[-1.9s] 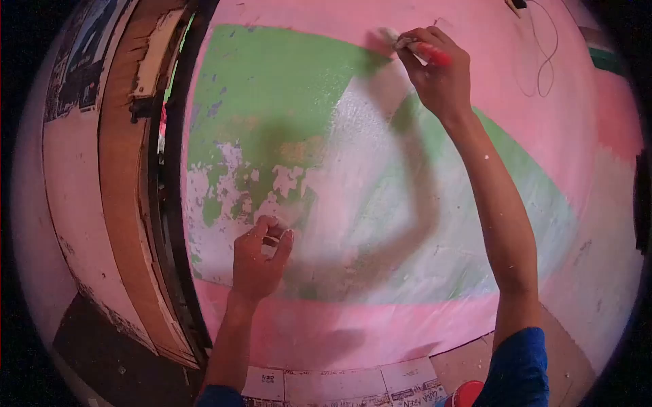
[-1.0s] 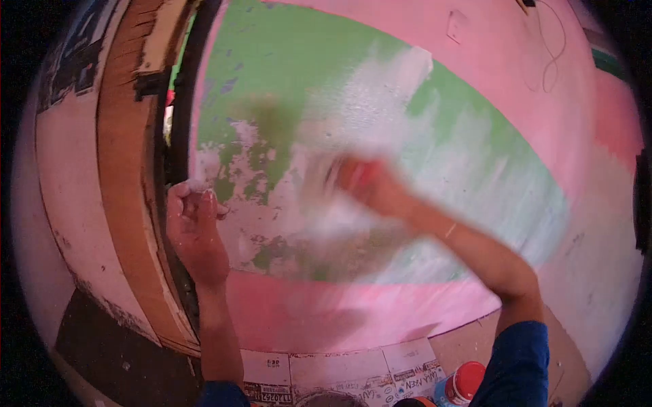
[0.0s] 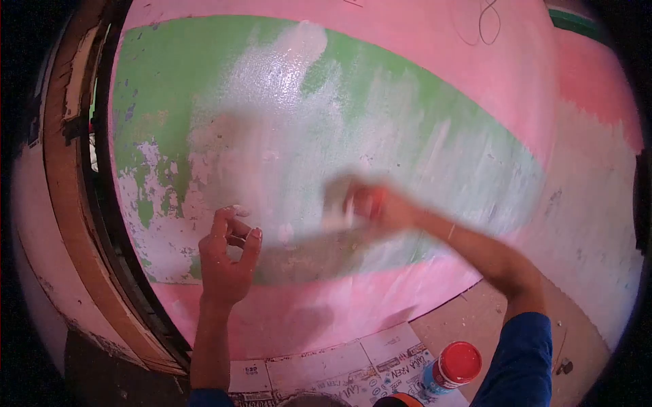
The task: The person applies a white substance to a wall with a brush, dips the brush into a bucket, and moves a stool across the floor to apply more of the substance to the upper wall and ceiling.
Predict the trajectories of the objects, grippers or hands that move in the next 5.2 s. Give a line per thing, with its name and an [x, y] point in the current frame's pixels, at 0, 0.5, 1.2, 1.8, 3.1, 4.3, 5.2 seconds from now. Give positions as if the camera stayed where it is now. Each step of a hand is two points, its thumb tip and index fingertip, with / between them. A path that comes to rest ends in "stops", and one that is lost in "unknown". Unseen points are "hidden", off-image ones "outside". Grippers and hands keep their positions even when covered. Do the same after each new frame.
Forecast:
paintbrush with red handle: [357, 201] [326, 199] [347, 72] outside [442, 271] [420, 304] [421, 259]
left hand: [254, 231]/[244, 216] [249, 226]/[239, 213] [222, 222]/[218, 206] [286, 346]/[284, 335] [293, 357]/[289, 349] [316, 354]/[313, 345] [313, 352]/[310, 340]
right hand: [355, 224]/[352, 220] [331, 214]/[326, 212] [326, 106]/[328, 95] outside [445, 270]/[442, 267] [424, 291]/[422, 290] [419, 258]/[418, 253]

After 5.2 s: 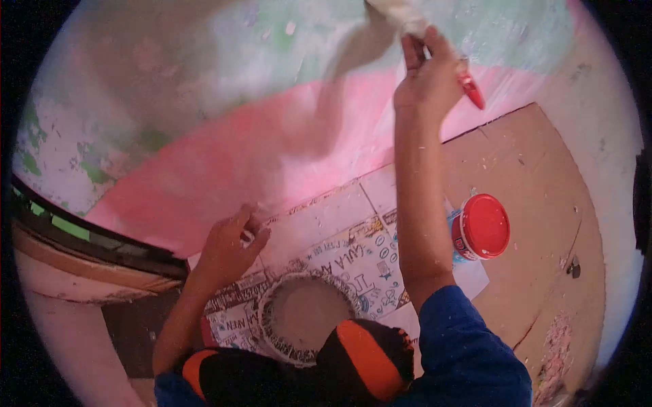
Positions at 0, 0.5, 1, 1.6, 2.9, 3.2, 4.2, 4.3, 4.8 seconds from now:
paintbrush with red handle: [433, 46] [325, 288] [289, 318] [107, 227] [38, 234] [129, 255] [299, 319] [295, 307] [217, 262]
left hand: [264, 234]/[258, 214] [229, 268]/[225, 258] [206, 271]/[200, 262] [167, 276]/[167, 271] [117, 271]/[113, 262] [118, 278]/[120, 269] [191, 273]/[191, 266] [190, 277]/[189, 269] [186, 271]/[185, 265]
right hand: [431, 43]/[426, 34] [319, 292]/[322, 286] [290, 330]/[291, 325] [108, 232]/[102, 221] [40, 240]/[42, 233] [123, 257]/[123, 249] [303, 321]/[299, 318] [297, 315]/[293, 312] [213, 265]/[214, 256]

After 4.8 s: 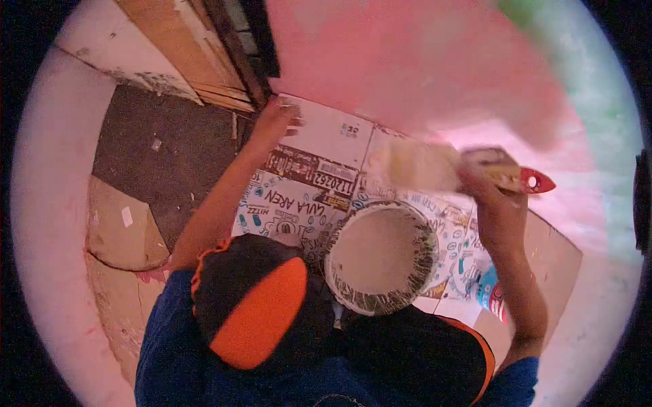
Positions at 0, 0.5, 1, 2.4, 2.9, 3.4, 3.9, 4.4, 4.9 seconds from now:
paintbrush with red handle: [469, 173] [390, 16] [426, 132] [429, 42] [383, 20] [315, 54] [298, 78] [314, 104] [372, 257]
left hand: [295, 111]/[294, 103] [263, 122]/[260, 114] [281, 128]/[282, 119] [282, 111]/[281, 105] [263, 112]/[262, 104] [269, 121]/[268, 111] [268, 119]/[267, 110] [280, 117]/[281, 110] [312, 140]/[306, 126]
right hand: [465, 172]/[464, 161] [341, 15]/[353, 9] [407, 139]/[411, 130] [385, 63]/[377, 39] [344, 33]/[333, 22] [291, 71]/[289, 57] [294, 87]/[290, 79] [315, 111]/[310, 102] [376, 266]/[372, 254]

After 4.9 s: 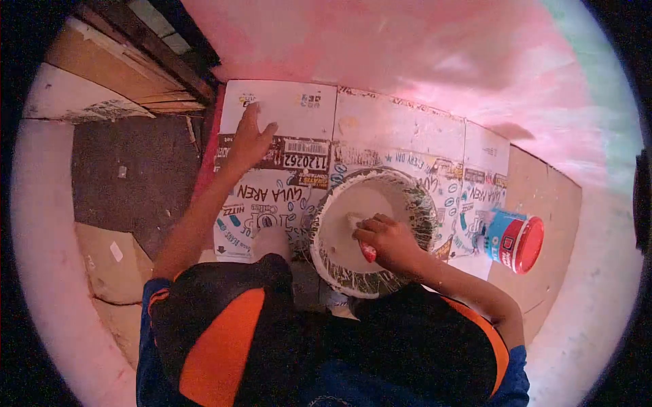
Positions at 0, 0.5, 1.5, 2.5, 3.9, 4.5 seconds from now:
paintbrush with red handle: [362, 236] [375, 116] [224, 116] [393, 228] [429, 142] [307, 78]
left hand: [269, 121]/[259, 108] [248, 122]/[235, 103] [242, 124]/[232, 104] [251, 126]/[245, 107] [239, 118]/[235, 117] [249, 139]/[243, 118]
right hand: [369, 246]/[361, 233] [369, 116]/[377, 111] [229, 113]/[219, 109] [391, 240]/[392, 232] [417, 149]/[426, 139] [304, 95]/[293, 85]

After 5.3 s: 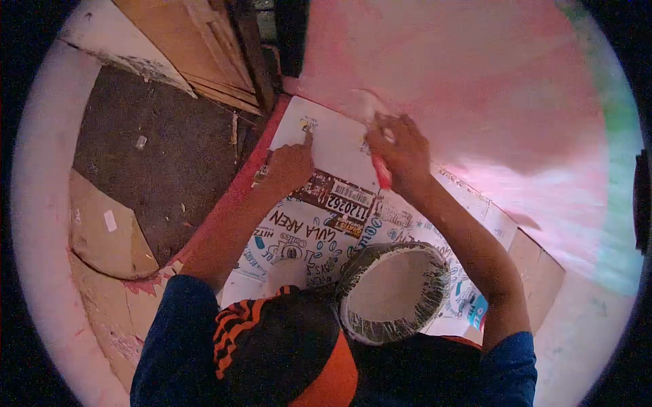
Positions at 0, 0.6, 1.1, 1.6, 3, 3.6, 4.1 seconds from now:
paintbrush with red handle: [375, 140] [368, 180] [371, 191] [433, 206] [458, 174] [414, 19] [355, 162]
left hand: [304, 160]/[304, 133] [305, 159]/[305, 132] [304, 160]/[307, 133] [307, 160]/[306, 132] [269, 192]/[269, 188] [276, 179]/[269, 153] [279, 183]/[268, 152]
right hand: [367, 156]/[358, 137] [372, 180]/[368, 171] [372, 186]/[370, 171] [427, 198]/[433, 185] [452, 162]/[451, 148] [407, 24]/[399, 5] [351, 164]/[348, 157]

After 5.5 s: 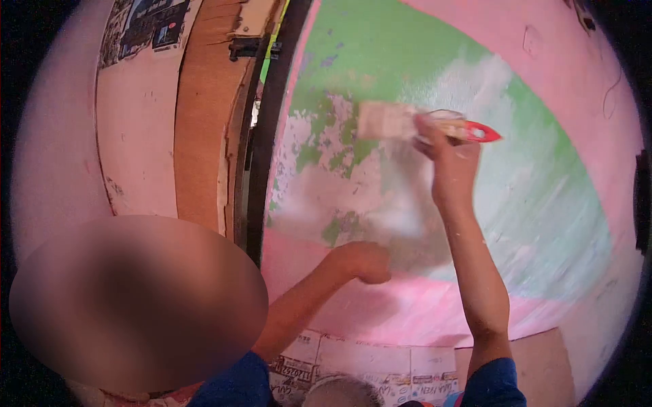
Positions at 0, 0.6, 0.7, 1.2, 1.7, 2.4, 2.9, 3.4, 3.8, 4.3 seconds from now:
paintbrush with red handle: [430, 125] [322, 264] [359, 146] [334, 176] [300, 235] [345, 69] [348, 326] outside [381, 274] [331, 285]
left hand: [386, 272]/[371, 268] [254, 176]/[243, 187] [239, 167]/[229, 181] [239, 165]/[232, 180] [237, 164]/[231, 174] [227, 159]/[226, 163] [262, 165]/[252, 165] [356, 199]/[339, 190] [337, 187]/[316, 185] [316, 181]/[301, 181]
right hand: [436, 122]/[439, 122] [331, 244]/[326, 241] [354, 171]/[353, 169] [331, 194]/[332, 192] [306, 221]/[303, 219] [326, 72]/[334, 81] [339, 329]/[345, 329] outside [377, 278]/[379, 276] [336, 291]/[330, 281]

